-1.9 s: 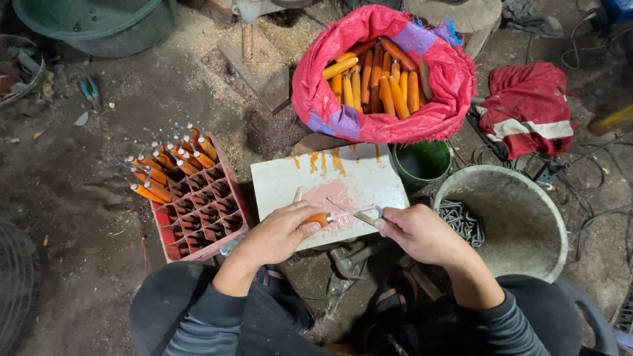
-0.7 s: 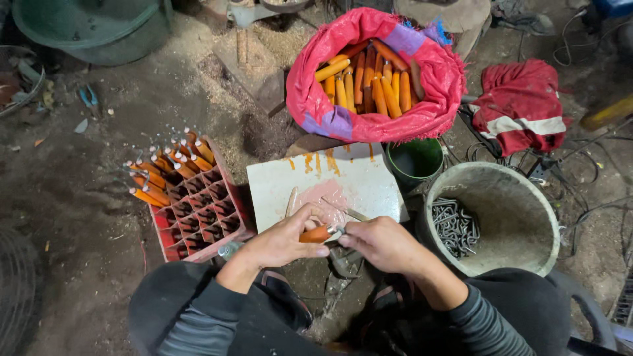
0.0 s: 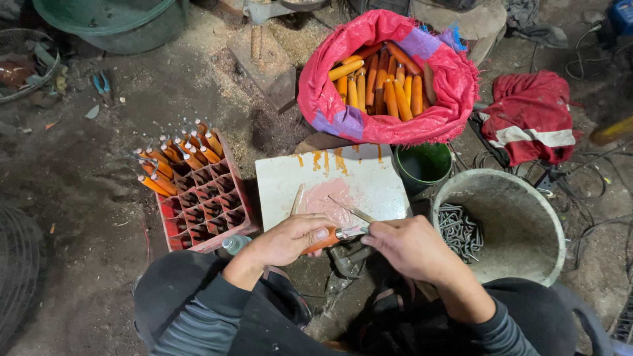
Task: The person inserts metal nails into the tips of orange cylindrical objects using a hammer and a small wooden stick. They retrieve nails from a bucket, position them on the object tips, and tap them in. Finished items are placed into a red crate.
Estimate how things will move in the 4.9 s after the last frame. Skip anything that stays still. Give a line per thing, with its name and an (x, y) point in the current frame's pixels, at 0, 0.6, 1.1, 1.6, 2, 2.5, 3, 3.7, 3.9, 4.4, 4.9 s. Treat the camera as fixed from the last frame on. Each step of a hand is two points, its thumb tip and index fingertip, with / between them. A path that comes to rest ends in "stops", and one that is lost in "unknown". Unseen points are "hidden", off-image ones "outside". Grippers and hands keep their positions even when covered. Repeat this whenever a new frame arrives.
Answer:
orange wooden tool handle: (316, 243) (318, 232) (319, 242) (320, 232) (325, 235) (321, 226) (319, 226) (305, 203) (300, 200) (295, 196) (296, 197)
bent metal nail: (355, 231) (345, 228) (352, 231) (360, 230) (352, 234) (345, 224) (355, 215) (368, 182) (351, 189) stops
left hand: (329, 233)/(341, 232) (335, 243)/(330, 221) (328, 233)/(341, 232) (333, 240)/(337, 225) (332, 239)/(341, 232) (339, 233)/(336, 216) (337, 230)/(337, 214) (319, 214)/(311, 191) (319, 210)/(305, 190) (315, 205)/(300, 184) (317, 205)/(301, 184)
right hand: (366, 243)/(380, 239) (351, 239)/(362, 238) (362, 243)/(371, 238) (375, 240)/(386, 236) (353, 245)/(366, 242) (347, 238)/(356, 235) (364, 229)/(372, 230) (390, 193)/(378, 211) (371, 201)/(361, 220) (367, 207)/(363, 222) (365, 204)/(359, 219)

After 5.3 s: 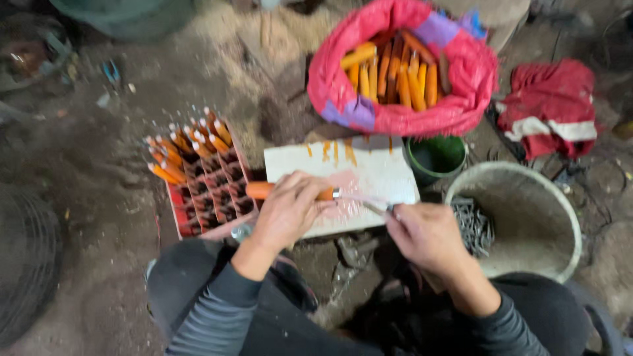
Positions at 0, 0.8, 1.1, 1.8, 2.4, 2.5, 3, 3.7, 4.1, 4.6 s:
orange wooden tool handle: (291, 192) (305, 181) (295, 177) (323, 184) (318, 185) (315, 188) (332, 214) (334, 224) (337, 228) (337, 229)
bent metal nail: (368, 200) (345, 222) (329, 230) (356, 188) (362, 179) (365, 178) (366, 209) (361, 216) (366, 223) (358, 228)
left hand: (327, 208)/(323, 188) (315, 189)/(302, 172) (306, 182)/(296, 166) (334, 192)/(325, 177) (327, 192)/(322, 172) (327, 194)/(322, 174) (337, 221)/(342, 206) (346, 234)/(347, 210) (342, 230)/(346, 230) (340, 235)/(344, 233)
right hand: (387, 216)/(403, 223) (352, 225)/(358, 232) (350, 228)/(352, 240) (371, 192)/(367, 210) (373, 194)/(371, 210) (377, 195)/(377, 210) (376, 223)/(388, 223) (363, 229)/(372, 229) (378, 232)/(386, 228) (364, 238)/(376, 236)

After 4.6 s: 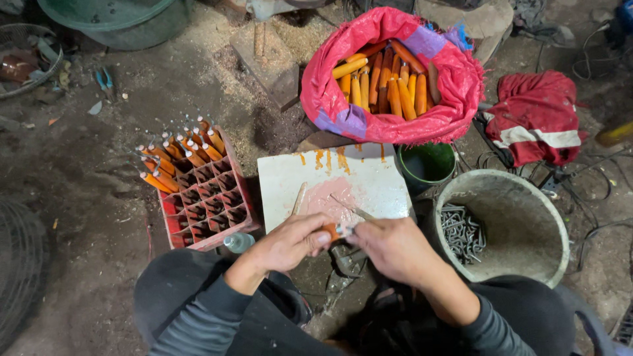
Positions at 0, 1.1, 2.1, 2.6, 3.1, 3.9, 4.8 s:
orange wooden tool handle: (327, 232) (319, 234) (331, 252) (327, 254) (325, 258) (325, 230) (306, 218)
bent metal nail: (347, 230) (306, 177) (316, 182) (307, 181) (302, 184) (307, 167) (290, 162)
left hand: (330, 237)/(335, 236) (334, 211)/(315, 181) (355, 229)/(336, 206) (346, 223)/(322, 199) (346, 225)/(315, 201) (340, 202)/(323, 169) (316, 205)/(314, 195)
right hand: (353, 239)/(365, 238) (328, 219)/(311, 228) (354, 245)/(316, 242) (339, 242)/(312, 240) (342, 235)/(310, 252) (323, 225)/(314, 225) (399, 214)/(405, 210)

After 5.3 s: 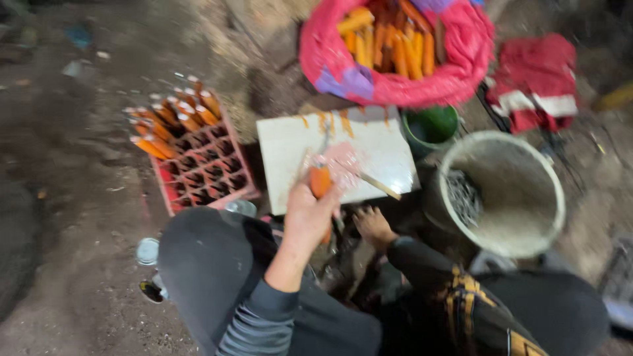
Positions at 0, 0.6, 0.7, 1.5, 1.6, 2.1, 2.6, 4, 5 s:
orange wooden tool handle: (320, 190) (326, 189) (330, 194) (337, 201) (336, 202) (341, 203) (336, 202) (329, 198) (310, 214)
bent metal nail: (325, 141) (337, 148) (345, 154) (356, 165) (356, 163) (361, 168) (354, 168) (307, 129) (276, 133)
claw hammer: (390, 215) (416, 209) (423, 211) (464, 226) (456, 227) (435, 221) (413, 210) (339, 273) (339, 273)
left hand: (340, 185)/(337, 188) (344, 191)/(333, 178) (349, 196)/(340, 189) (357, 206)/(354, 201) (357, 206)/(354, 202) (357, 206)/(351, 199) (356, 209)/(344, 191) (332, 172)/(331, 160) (319, 180)/(299, 151)
right hand: (361, 227)/(355, 214) (408, 228)/(408, 235) (419, 227)/(413, 223) (451, 242)/(444, 245) (442, 242)/(435, 242) (427, 236)/(420, 231) (421, 240)/(416, 223) (327, 193)/(319, 175) (314, 207)/(295, 199)

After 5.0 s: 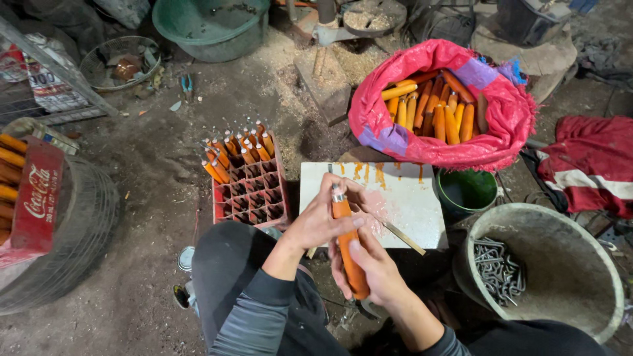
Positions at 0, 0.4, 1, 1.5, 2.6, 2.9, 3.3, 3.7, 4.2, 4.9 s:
orange wooden tool handle: (349, 247) (345, 252) (347, 258) (346, 264) (350, 267) (352, 270) (354, 262) (367, 242) (365, 241) (357, 247)
bent metal nail: (331, 173) (332, 177) (336, 185) (337, 185) (334, 196) (340, 195) (343, 190) (360, 175) (351, 178) (334, 180)
left hand: (362, 217)/(347, 190) (363, 227)/(345, 199) (371, 238)/(354, 204) (370, 243)/(356, 209) (363, 244)/(357, 212) (366, 246)/(362, 218) (368, 236)/(359, 216) (368, 216)/(336, 163) (368, 216)/(361, 184) (364, 229)/(355, 194)
right hand: (354, 241)/(338, 233) (361, 235)/(335, 251) (364, 243)/(339, 253) (359, 259)/(338, 250) (362, 257)/(344, 253) (368, 250)/(343, 268) (371, 242)/(343, 258) (383, 219)/(359, 233) (347, 239)/(349, 234) (352, 238)/(352, 235)

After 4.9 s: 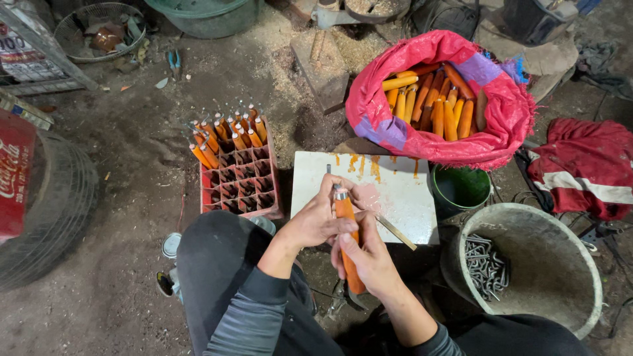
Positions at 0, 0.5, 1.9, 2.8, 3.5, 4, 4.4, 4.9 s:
orange wooden tool handle: (349, 242) (345, 257) (341, 248) (347, 245) (367, 228) (363, 229) (360, 229) (358, 226)
bent metal nail: (329, 172) (333, 177) (326, 174) (341, 183) (364, 164) (357, 167) (353, 167) (350, 165)
left hand: (358, 224)/(350, 187) (359, 238)/(351, 196) (359, 218)/(341, 193) (364, 222)/(344, 166) (325, 186)/(310, 161) (343, 190)/(333, 164) (366, 208)/(356, 173) (375, 217)/(355, 164)
right hand: (345, 233)/(345, 229) (364, 248)/(334, 237) (353, 232)/(332, 233) (363, 225)/(338, 234) (347, 225)/(353, 225) (345, 225)/(352, 227) (343, 227)/(343, 220) (346, 229)/(342, 220)

